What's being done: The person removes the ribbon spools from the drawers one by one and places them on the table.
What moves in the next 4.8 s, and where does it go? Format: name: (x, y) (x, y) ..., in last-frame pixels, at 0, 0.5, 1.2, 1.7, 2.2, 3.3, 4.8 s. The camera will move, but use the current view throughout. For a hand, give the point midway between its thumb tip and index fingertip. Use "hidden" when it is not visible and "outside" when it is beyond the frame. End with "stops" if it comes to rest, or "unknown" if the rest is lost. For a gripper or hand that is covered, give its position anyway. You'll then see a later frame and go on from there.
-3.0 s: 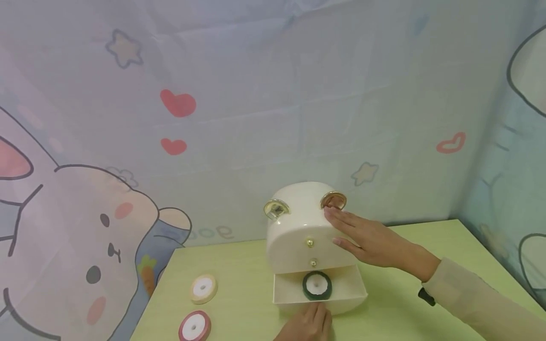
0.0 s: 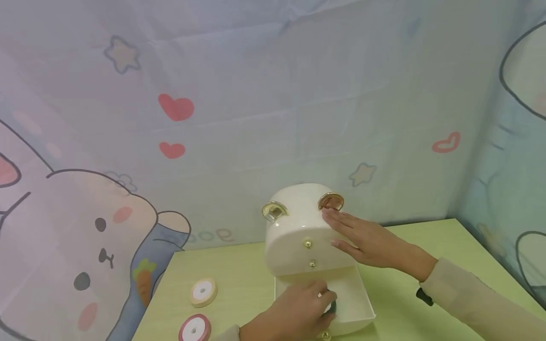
left hand: (326, 298) (324, 297) (322, 303) (320, 306) (319, 304) (318, 304) (314, 302)

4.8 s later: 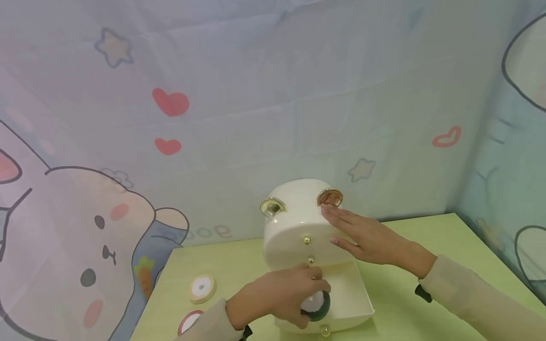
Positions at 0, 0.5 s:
dark green ribbon spool: (314, 302) (292, 289)
left hand: (312, 299) (293, 285)

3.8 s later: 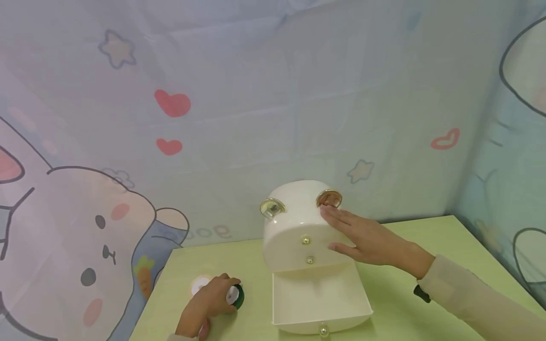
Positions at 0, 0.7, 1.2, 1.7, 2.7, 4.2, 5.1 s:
cream drawer with gold knob: (322, 299) (322, 299) (322, 299) (322, 299) (322, 299) (318, 289) (315, 281)
left hand: (238, 288) (252, 272) (273, 273) (293, 287) outside (322, 320) (315, 288)

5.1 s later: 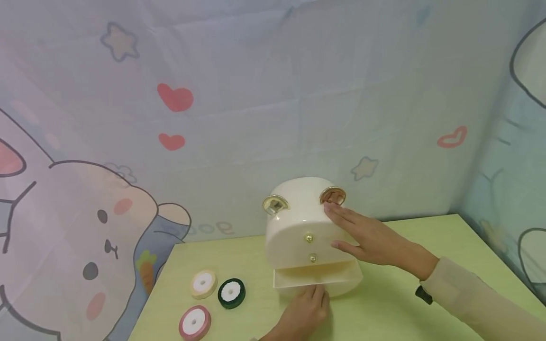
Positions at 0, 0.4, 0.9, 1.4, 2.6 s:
cream drawer with gold knob: (317, 278) (317, 278) (317, 277) (315, 271) (313, 267)
left hand: (317, 286) (316, 283) (316, 283) (314, 273) (312, 266)

